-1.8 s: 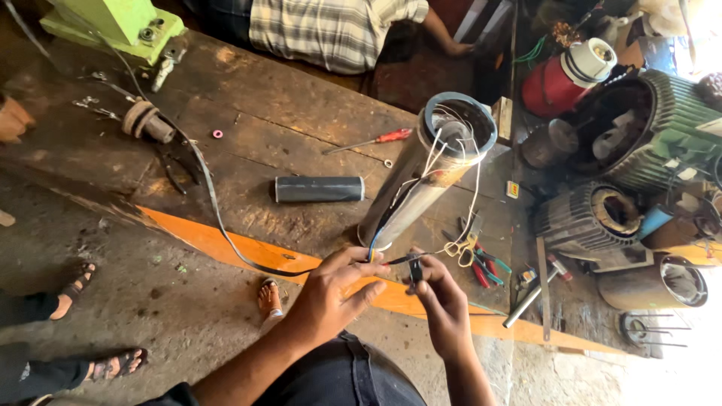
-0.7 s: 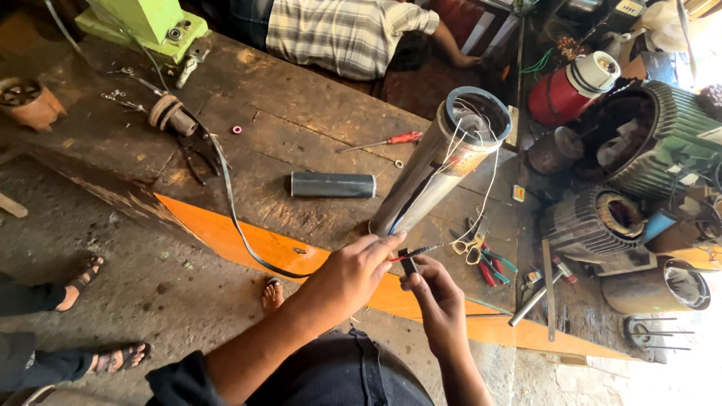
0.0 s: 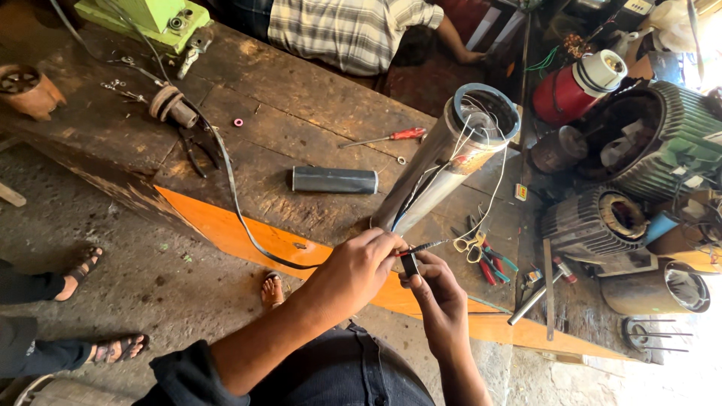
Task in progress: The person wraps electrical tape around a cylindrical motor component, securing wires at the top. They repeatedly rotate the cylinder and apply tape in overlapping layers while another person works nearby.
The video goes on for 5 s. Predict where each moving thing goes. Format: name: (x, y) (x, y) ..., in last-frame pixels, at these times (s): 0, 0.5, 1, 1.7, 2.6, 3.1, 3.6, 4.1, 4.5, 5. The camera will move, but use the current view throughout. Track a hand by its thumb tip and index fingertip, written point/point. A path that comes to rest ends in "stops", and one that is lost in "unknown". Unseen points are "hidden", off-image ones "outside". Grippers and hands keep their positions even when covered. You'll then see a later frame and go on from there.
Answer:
roll of black electrical tape: (410, 264) (410, 266) (414, 275) (406, 229) (402, 228) (418, 253) (413, 235) (415, 235) (416, 254) (414, 228)
left hand: (397, 258)/(401, 247) (399, 260)/(407, 246) (399, 269)/(404, 252) (396, 251)/(397, 217) (404, 249)/(402, 222) (397, 264)/(408, 249) (405, 254)/(401, 237) (410, 257)/(400, 243) (407, 247)/(401, 238) (417, 250)/(407, 233)
right hand: (415, 279)/(410, 278) (414, 282)/(409, 278) (417, 296)/(410, 296) (411, 262)/(447, 223) (407, 264)/(423, 261) (450, 278)/(458, 266) (423, 264)/(429, 266) (434, 280)/(445, 274) (423, 265)/(437, 267) (448, 275)/(463, 272)

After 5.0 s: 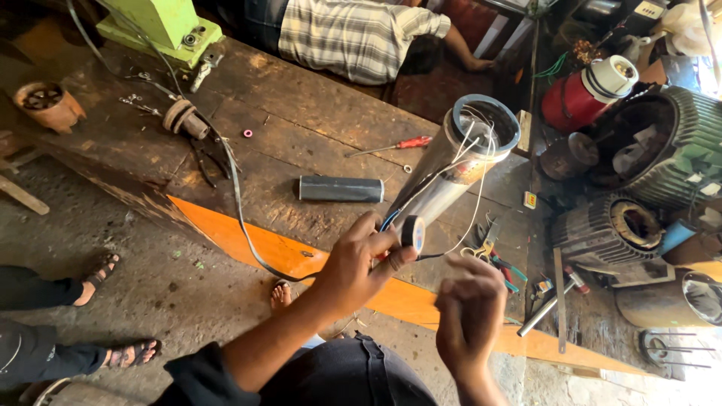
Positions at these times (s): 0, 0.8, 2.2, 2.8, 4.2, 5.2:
roll of black electrical tape: (413, 235) (416, 235) (425, 251) (414, 219) (436, 247) (436, 229)
left hand: (415, 257)/(406, 239) (417, 251)/(401, 250) (413, 249)/(404, 235) (419, 236)/(413, 236) (416, 234)/(407, 228) (422, 251)/(416, 243)
right hand: (448, 282)/(463, 279) (460, 274)/(473, 274) (434, 267)/(440, 270) (436, 258)/(451, 258) (440, 262)/(459, 260) (463, 267)/(469, 249)

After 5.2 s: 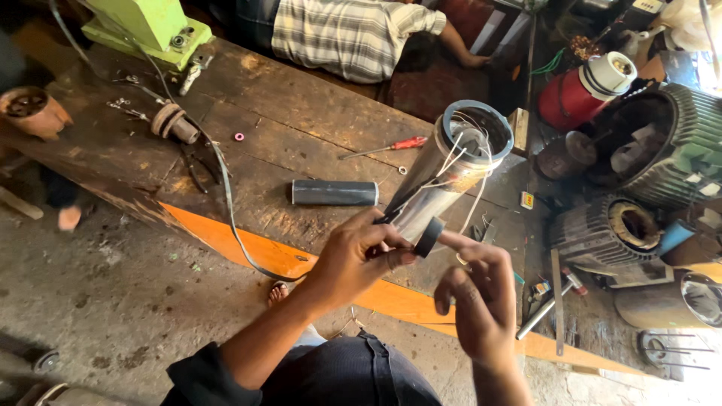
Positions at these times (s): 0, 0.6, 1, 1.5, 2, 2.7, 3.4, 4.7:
roll of black electrical tape: (429, 237) (432, 266) (433, 267) (482, 279) (481, 274) (405, 276) (408, 297) (393, 247)
left hand: (415, 260)/(409, 252) (434, 253)/(415, 244) (422, 250)/(426, 243) (421, 277)/(426, 250) (389, 274)/(395, 256) (393, 280)/(403, 256) (382, 285)/(398, 273) (401, 262)/(383, 232)
right hand: (457, 275)/(463, 257) (428, 269)/(438, 235) (431, 269)/(432, 250) (499, 285)/(487, 255) (505, 282)/(481, 270) (400, 291)/(409, 286) (409, 334)/(408, 310) (419, 295)/(436, 274)

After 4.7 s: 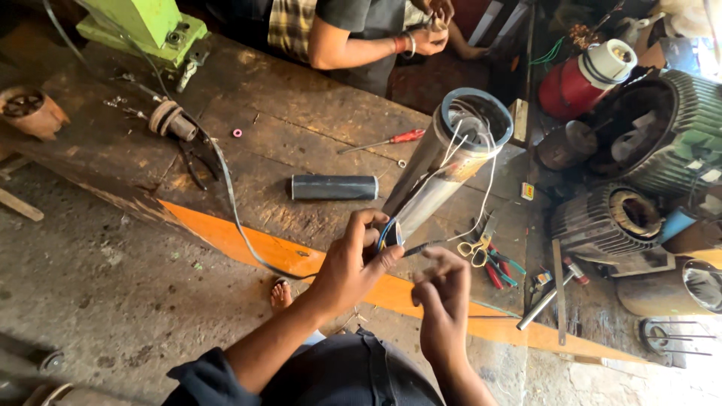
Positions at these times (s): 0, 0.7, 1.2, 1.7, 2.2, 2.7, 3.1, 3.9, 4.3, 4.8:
roll of black electrical tape: (393, 236) (406, 249) (411, 272) (396, 238) (420, 269) (402, 235) (416, 238) (419, 241) (409, 241) (407, 245)
left hand: (400, 251)/(382, 222) (399, 269)/(381, 265) (400, 259)/(390, 255) (402, 249)/(395, 257) (396, 260)/(401, 238) (410, 260)/(406, 239) (397, 262)/(399, 248) (409, 269)/(405, 255) (405, 244)/(392, 243) (402, 261)/(391, 252)
right hand: (420, 285)/(437, 263) (446, 279)/(451, 262) (419, 282)/(433, 282) (420, 282)/(435, 270) (441, 285)/(454, 279) (413, 278)/(426, 276) (445, 284)/(456, 269) (468, 277)/(470, 259) (430, 269)/(438, 263) (413, 273)/(423, 257)

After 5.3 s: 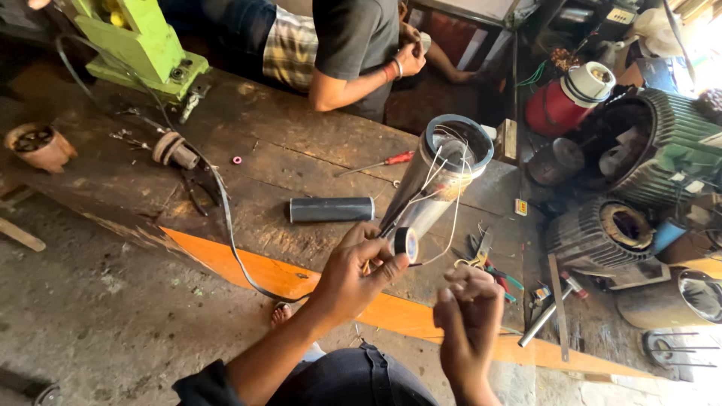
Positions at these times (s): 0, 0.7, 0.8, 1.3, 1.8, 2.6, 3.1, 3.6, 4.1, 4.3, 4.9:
roll of black electrical tape: (405, 245) (416, 248) (412, 246) (424, 242) (425, 253) (420, 269) (419, 267) (426, 272) (432, 271) stops
left hand: (406, 262)/(391, 264) (414, 261)/(399, 264) (415, 257)/(397, 258) (409, 257)/(397, 255) (405, 264)/(406, 256) (426, 249)/(403, 242) (408, 250)/(408, 249) (414, 265)/(405, 250) (386, 233)/(383, 193) (397, 217)/(396, 159) (439, 201)/(430, 136)
right hand: (441, 291)/(459, 283) (447, 287)/(461, 275) (429, 283)/(439, 276) (464, 280)/(473, 268) (466, 279)/(472, 266) (415, 271)/(414, 243) (417, 284)/(403, 278) (417, 289)/(412, 275) (426, 283)/(431, 264) (420, 298)/(427, 280) (417, 336)/(421, 327)

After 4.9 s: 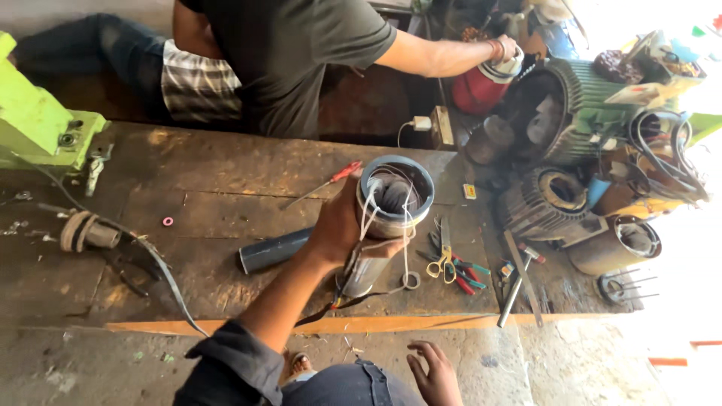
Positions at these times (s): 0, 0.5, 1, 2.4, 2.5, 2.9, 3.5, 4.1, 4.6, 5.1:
long steel motor cylinder: (380, 229) (384, 224) (375, 218) (394, 234) (394, 234) (386, 237) (370, 230) (367, 237) (352, 236) (352, 236)
flat black cable with lead wires: (177, 299) (179, 299) (169, 300) (177, 296) (177, 298) (177, 295) (168, 296) (166, 291) (146, 323) (163, 326)
left hand: (404, 244)/(379, 177) (357, 246)/(363, 248) (379, 270)/(365, 239) (398, 206)/(399, 200) (389, 205)/(388, 185) (386, 199)/(372, 201) (380, 218)/(377, 209) (342, 269)/(322, 211) (272, 326)/(286, 313) (281, 332)/(283, 326)
right hand: (410, 357)/(412, 347) (451, 276)/(450, 260) (414, 212)/(406, 202) (416, 230)/(411, 214) (411, 230)/(414, 215) (403, 232)/(402, 213) (385, 237)/(386, 223) (389, 243)/(390, 230) (313, 277)/(300, 265) (301, 312)/(292, 294)

